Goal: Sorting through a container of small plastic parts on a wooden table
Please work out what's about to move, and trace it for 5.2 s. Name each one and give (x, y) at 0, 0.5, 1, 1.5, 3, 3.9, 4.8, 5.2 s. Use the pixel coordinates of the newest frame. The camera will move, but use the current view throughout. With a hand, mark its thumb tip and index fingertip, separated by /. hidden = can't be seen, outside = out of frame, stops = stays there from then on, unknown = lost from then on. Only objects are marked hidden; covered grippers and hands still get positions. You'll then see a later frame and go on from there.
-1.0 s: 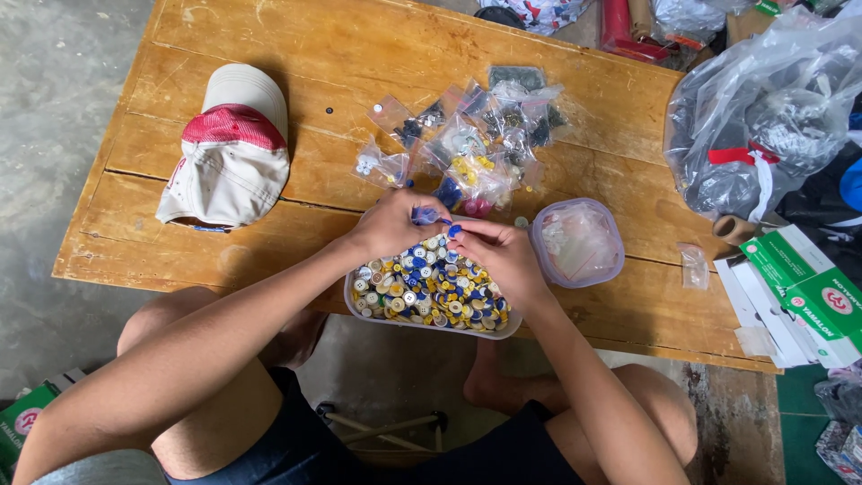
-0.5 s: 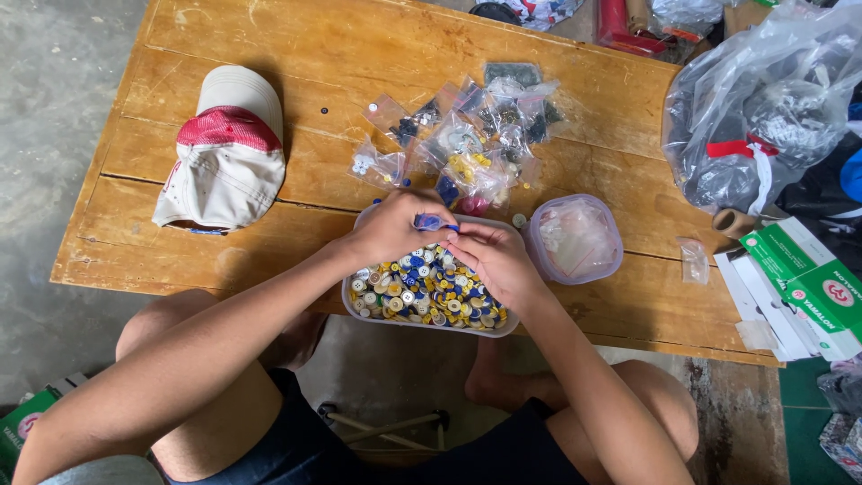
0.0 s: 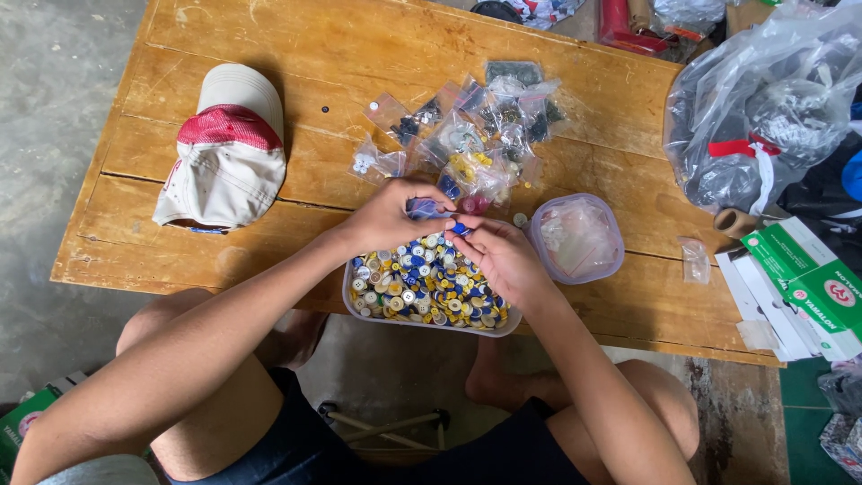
small clear bag of blue buttons: (426, 209) (431, 230) (429, 219) (428, 220) (432, 242) (433, 235) (433, 233) (427, 227)
blue plastic buttons: (459, 229) (454, 235) (456, 233) (454, 235) (458, 234) (448, 243) hidden hidden
left hand: (448, 227)/(456, 212) (446, 243)/(455, 231) (447, 233)/(454, 224) (445, 235)/(450, 225) (458, 269)/(450, 250) (464, 260)/(450, 253) (455, 256)/(456, 243) (443, 242)/(448, 233)
right hand: (465, 236)/(455, 216) (463, 236)/(451, 221) (461, 231)/(448, 216) (459, 232)/(447, 216) (474, 246)/(452, 224) (457, 235)/(439, 222) (470, 228)/(458, 216) (456, 267)/(447, 264)

